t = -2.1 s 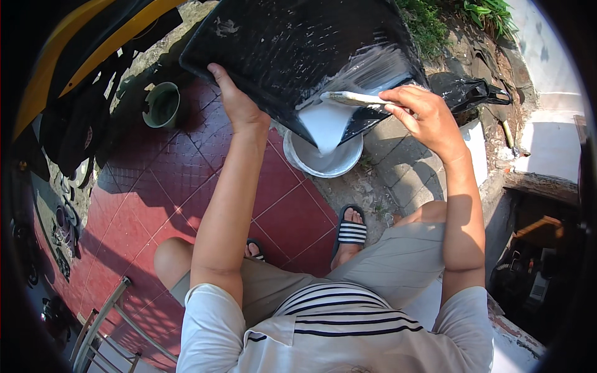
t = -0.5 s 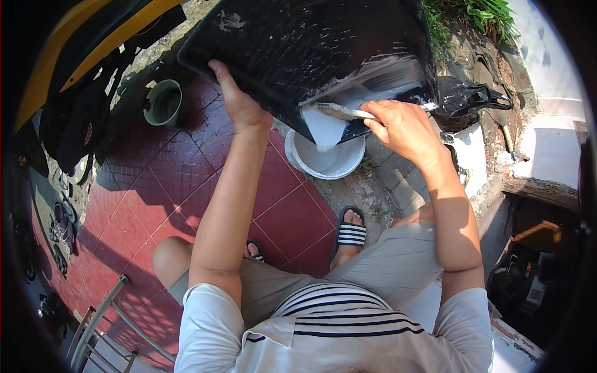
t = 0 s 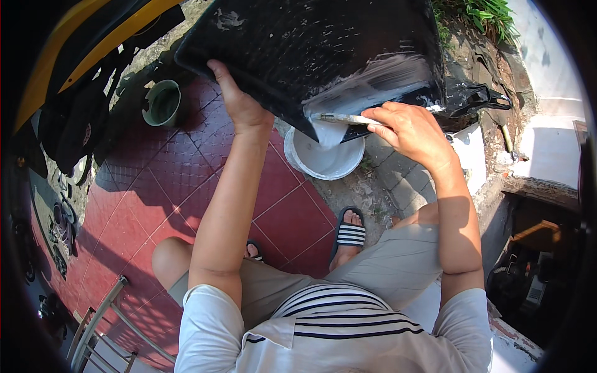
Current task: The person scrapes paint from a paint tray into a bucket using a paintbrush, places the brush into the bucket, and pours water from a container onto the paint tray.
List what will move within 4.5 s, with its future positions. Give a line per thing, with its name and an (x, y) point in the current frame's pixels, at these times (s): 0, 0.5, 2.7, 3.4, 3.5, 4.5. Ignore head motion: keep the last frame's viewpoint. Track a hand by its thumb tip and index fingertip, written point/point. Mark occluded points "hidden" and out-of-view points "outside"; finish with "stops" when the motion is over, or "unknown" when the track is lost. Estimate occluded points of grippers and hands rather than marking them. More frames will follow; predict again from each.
black paint tray: (315, 47) (319, 46) (339, 42) (343, 40) (345, 39) (324, 36)
white-handled paintbrush: (350, 119) (346, 111) (348, 120) (358, 113) (352, 112) (369, 103)
right hand: (374, 128)/(371, 116) (364, 123)/(367, 113) (367, 130)/(360, 115) (379, 128)/(374, 112) (371, 127)/(364, 109) (396, 118)/(395, 106)

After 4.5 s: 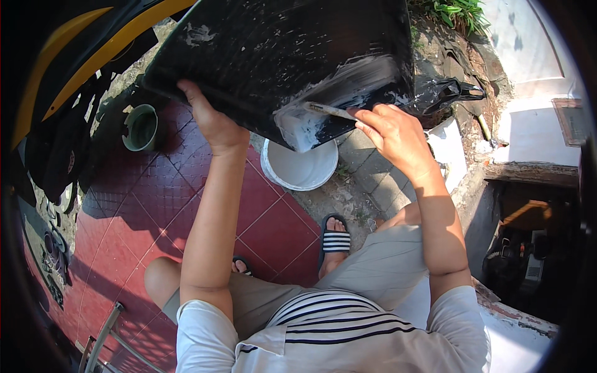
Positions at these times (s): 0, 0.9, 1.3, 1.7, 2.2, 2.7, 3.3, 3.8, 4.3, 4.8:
white-handled paintbrush: (339, 112) (397, 81) (372, 91) (359, 92) (368, 87) (348, 97) (364, 88) (362, 88) (361, 93) (317, 116)
right hand: (366, 124)/(365, 112) (410, 106)/(409, 91) (396, 113)/(393, 98) (388, 111)/(386, 95) (395, 114)/(391, 96) (381, 119)/(376, 101) (386, 115)/(383, 98) (386, 111)/(384, 95) (384, 109)/(382, 96) (339, 126)/(335, 114)

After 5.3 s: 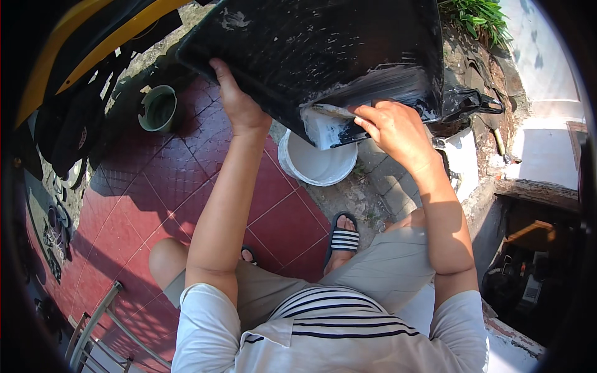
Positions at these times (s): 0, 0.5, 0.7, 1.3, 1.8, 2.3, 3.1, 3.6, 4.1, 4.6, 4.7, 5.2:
black paint tray: (319, 48) (333, 46) (339, 45) (350, 49) (346, 50) (354, 50) (339, 47) (338, 46) (339, 47) (325, 41) (323, 40) (316, 38)
white-handled paintbrush: (343, 113) (344, 125) (346, 133) (347, 118) (353, 142) (351, 113) (344, 135) (347, 125) (364, 110) (356, 125) (375, 111) (422, 83)
right hand: (362, 121)/(361, 111) (363, 135)/(359, 125) (369, 144)/(368, 136) (367, 129)/(356, 112) (378, 154)/(372, 143) (370, 127)/(362, 109) (369, 148)/(359, 132) (367, 135)/(358, 118) (385, 127)/(378, 110) (377, 142)/(373, 130) (398, 133)/(397, 120) (439, 114)/(440, 100)

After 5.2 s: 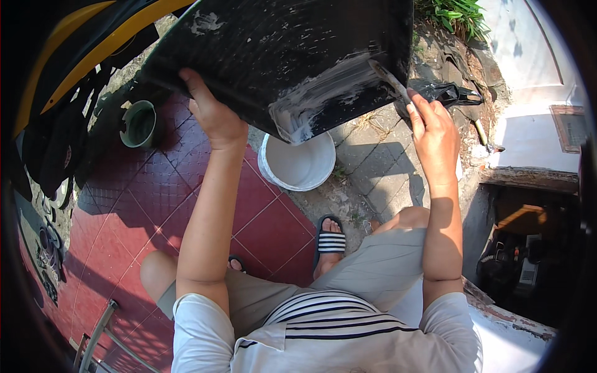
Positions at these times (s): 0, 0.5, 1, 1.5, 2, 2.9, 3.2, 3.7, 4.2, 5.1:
black paint tray: (285, 47) (290, 48) (292, 47) (305, 47) (302, 45) (293, 49) (279, 43) (243, 40) (229, 50) (195, 57)
white-handled paintbrush: (394, 82) (340, 105) (321, 109) (319, 128) (323, 157) (317, 137) (327, 149) (330, 156) stops
left hand: (179, 72)/(210, 47) (185, 70)/(214, 45) (180, 73)/(209, 45) (183, 72)/(212, 44) (183, 71)/(206, 42) (178, 74)/(204, 42) (166, 76)/(189, 41) (137, 80)/(159, 45) (137, 92)/(157, 70) (110, 109)/(133, 88)
right hand: (413, 111)/(413, 97) (367, 123)/(360, 107) (348, 121)/(340, 105) (344, 139)/(335, 126) (348, 163)/(340, 153) (343, 149)/(337, 139) (353, 158)/(346, 146) (352, 160)/(345, 150) stops

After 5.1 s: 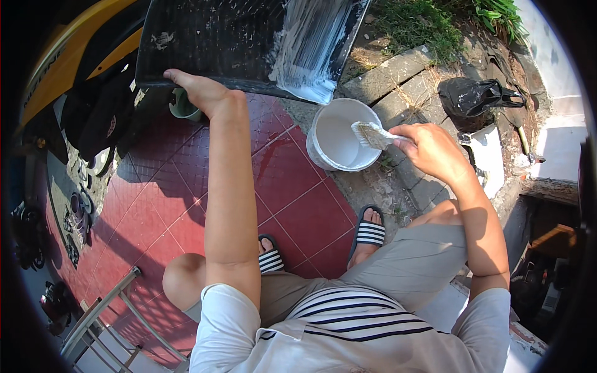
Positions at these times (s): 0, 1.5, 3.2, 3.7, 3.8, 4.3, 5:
black paint tray: (250, 33) (237, 143) (239, 147) stops
white-handled paintbrush: (380, 136) (369, 132) (368, 131) (377, 128) (378, 130) (376, 129) (372, 129)
small green water container: (186, 105) (186, 105) (182, 102) (189, 98) (191, 98) (187, 88) (202, 88)
left hand: (165, 71)/(187, 59) (216, 201)/(227, 181) (184, 111)/(192, 123) (188, 109)/(195, 113) (189, 110)/(196, 112) (180, 99)/(186, 103) (189, 93)/(193, 110)
right hand: (399, 142)/(396, 135) (385, 134)/(384, 124) (391, 136)/(389, 127) (397, 134)/(395, 126) (397, 135)/(397, 128) (394, 132)/(392, 125) (388, 131)/(388, 124)

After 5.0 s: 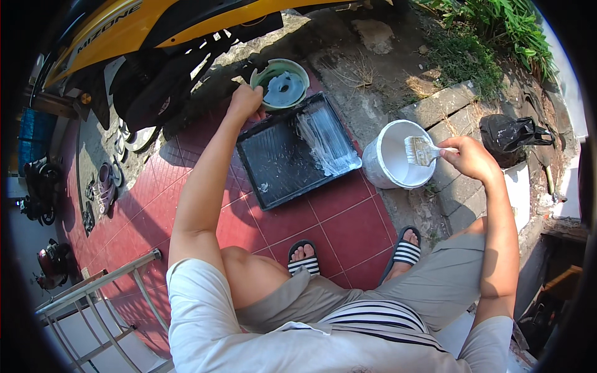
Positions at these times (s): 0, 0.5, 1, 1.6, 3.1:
small green water container: (281, 85) (293, 91) (299, 95) (300, 97) (258, 80)
left hand: (259, 89)/(260, 106) (271, 94)/(269, 111) (277, 93)/(272, 109) (278, 93)/(273, 107) (246, 90)/(252, 95)

